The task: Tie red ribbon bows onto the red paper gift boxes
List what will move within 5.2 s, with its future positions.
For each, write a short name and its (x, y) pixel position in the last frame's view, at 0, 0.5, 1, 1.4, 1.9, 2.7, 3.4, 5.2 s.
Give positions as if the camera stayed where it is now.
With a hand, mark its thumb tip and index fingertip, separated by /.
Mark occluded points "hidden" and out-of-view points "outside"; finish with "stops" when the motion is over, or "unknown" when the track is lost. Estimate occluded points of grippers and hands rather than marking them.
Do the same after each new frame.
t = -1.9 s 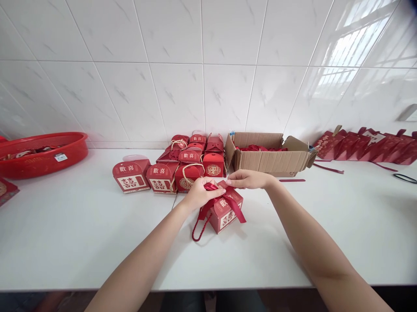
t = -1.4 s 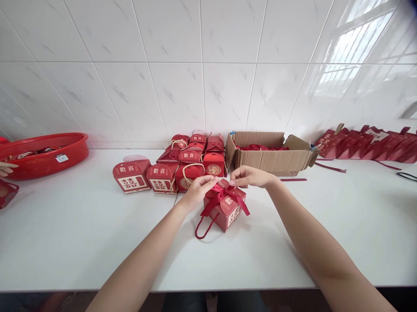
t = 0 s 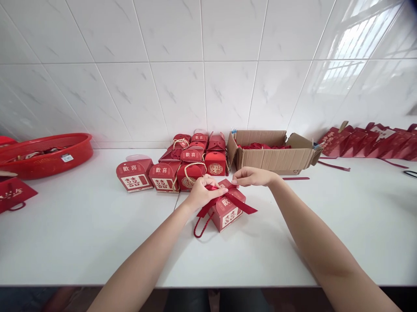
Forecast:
red gift box with white panel and ribbon bow: (225, 209) (228, 210) (227, 209) (228, 203) (227, 205) (242, 217) hidden (357, 179)
red gift box with gold rope handle: (192, 176) (192, 176) (192, 176) (192, 176) (192, 176) (192, 176) (192, 176) (216, 179)
open red gift box with white panel: (136, 175) (136, 175) (136, 175) (136, 175) (136, 175) (136, 175) (136, 175) (162, 180)
left hand: (228, 190)/(218, 194) (229, 192)/(209, 193) (228, 190)/(208, 193) (212, 170)/(212, 189) (213, 171)/(212, 190) (221, 186)/(227, 190) (237, 198)/(237, 194) (145, 177)/(141, 171)
right hand: (232, 184)/(242, 187) (229, 187)/(240, 186) (229, 184)/(240, 183) (234, 174)/(246, 180) (236, 180)/(242, 185) (262, 235)/(243, 193) unknown

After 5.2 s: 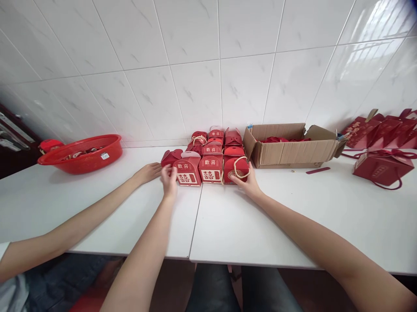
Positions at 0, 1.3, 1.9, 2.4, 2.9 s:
red gift box with gold emblem and red cord: (171, 160) (158, 173) (250, 200) (255, 188) (255, 185)
left hand: (173, 169)/(169, 165) (157, 177)/(144, 173) (237, 209)/(231, 183) (209, 181)/(230, 163) (251, 208)/(235, 171)
right hand: (233, 175)/(248, 159) (244, 172)/(252, 163) (254, 166)/(255, 158) (263, 160)/(259, 169) (259, 160)/(255, 169)

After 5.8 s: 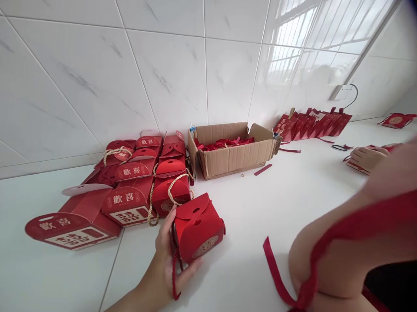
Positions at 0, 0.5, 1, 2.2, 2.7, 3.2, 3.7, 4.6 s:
red gift box with gold emblem and red cord: (198, 228) (201, 230) (204, 240) (201, 244) (200, 250) (200, 250) (201, 245) (198, 250)
long red satin ribbon: hidden (272, 264) (252, 264) (244, 256) (240, 274) (238, 282) (228, 255) (226, 236)
left hand: (196, 254)/(173, 211) (185, 260)/(189, 233) (201, 224)/(206, 210) (205, 214)/(206, 222) (192, 200)/(191, 211) (190, 202)/(183, 204) (195, 231)/(181, 216) (181, 230)/(177, 215)

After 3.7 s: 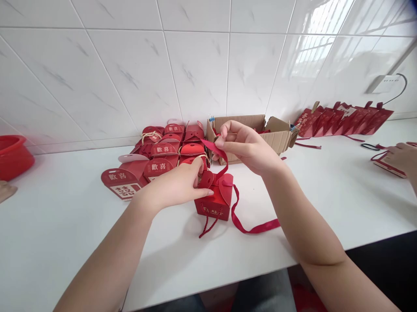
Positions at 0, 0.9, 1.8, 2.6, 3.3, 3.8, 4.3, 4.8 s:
red gift box with gold emblem and red cord: (214, 197) (212, 200) (207, 201) (207, 201) (207, 201) (207, 201) (205, 202) (204, 199)
long red satin ribbon: (235, 195) (234, 197) (218, 188) (207, 183) (204, 182) (213, 176) (215, 170) (211, 166)
left hand: (210, 189)/(200, 180) (200, 187)/(197, 180) (140, 138)/(143, 140) (105, 128)/(105, 129) (120, 125)/(125, 124) (152, 119)/(148, 114) (181, 104)/(185, 100) (187, 107)/(184, 101)
right hand: (216, 144)/(227, 140) (205, 177)/(206, 173) (231, 188)/(230, 174) (239, 177)/(228, 169) (256, 154)/(248, 152) (232, 120)/(235, 126) (235, 94)/(233, 101) (231, 97)/(229, 104)

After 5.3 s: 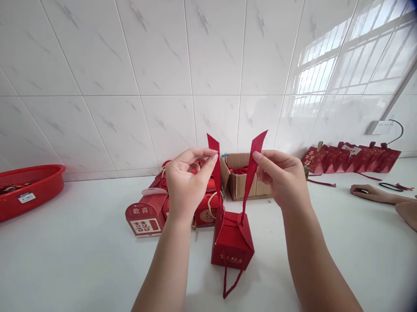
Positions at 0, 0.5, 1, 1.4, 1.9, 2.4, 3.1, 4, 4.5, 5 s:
red gift box with gold emblem and red cord: (233, 241) (229, 243) (230, 254) (229, 254) (229, 253) (232, 253) (239, 253) stops
long red satin ribbon: (244, 208) (242, 211) (241, 218) (238, 220) (239, 220) (247, 217) (251, 218) (251, 217) (241, 177) (244, 177)
left hand: (218, 156)/(216, 155) (219, 157)/(217, 153) (221, 160)/(221, 156) (233, 162)/(231, 158) (233, 160)/(229, 157) (231, 163)/(232, 159) (234, 163)/(235, 155) (233, 160)/(227, 150) (242, 173)/(220, 150) (244, 174)/(227, 147)
right hand: (255, 154)/(254, 159) (257, 154)/(257, 160) (255, 157)/(256, 162) (245, 161)/(246, 165) (249, 159)/(251, 164) (255, 158)/(257, 164) (257, 158)/(257, 165) (253, 160)/(251, 164) (245, 170)/(240, 178) (247, 169)/(246, 184)

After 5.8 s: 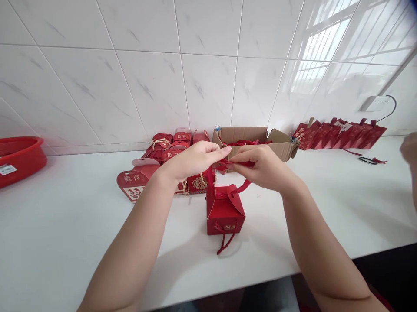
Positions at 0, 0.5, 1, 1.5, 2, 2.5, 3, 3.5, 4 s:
long red satin ribbon: (225, 166) (225, 164) (226, 160) (228, 180) (223, 201) stops
right hand: (233, 165)/(235, 178) (234, 166)/(231, 174) (246, 158)/(238, 165) (277, 169)/(269, 172) (289, 200)/(287, 205) (292, 204)/(290, 206) (235, 187)/(248, 201) (243, 199)/(251, 208) (246, 198)/(250, 206)

